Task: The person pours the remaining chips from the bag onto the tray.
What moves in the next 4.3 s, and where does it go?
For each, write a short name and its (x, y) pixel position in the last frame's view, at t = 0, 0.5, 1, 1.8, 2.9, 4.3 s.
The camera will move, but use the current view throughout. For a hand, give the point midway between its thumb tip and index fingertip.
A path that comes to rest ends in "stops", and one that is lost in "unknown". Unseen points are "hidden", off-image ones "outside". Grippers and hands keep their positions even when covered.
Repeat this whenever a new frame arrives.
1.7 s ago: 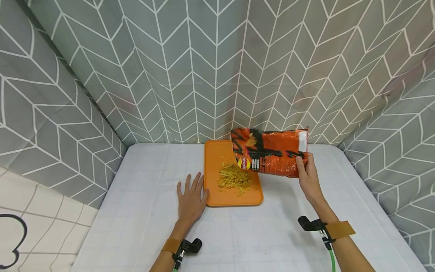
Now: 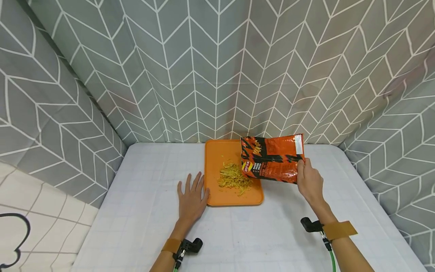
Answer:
orange and black chip bag: (273, 159) (272, 155) (272, 154) (271, 155) (273, 155) (273, 148)

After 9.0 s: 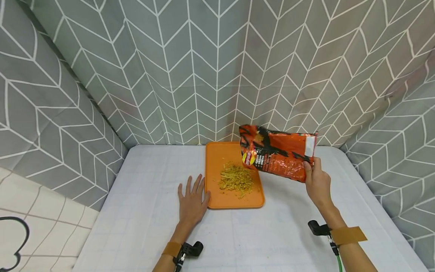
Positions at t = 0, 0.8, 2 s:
orange and black chip bag: (277, 153) (276, 158) (282, 165)
right hand: (306, 163) (304, 168) (301, 182)

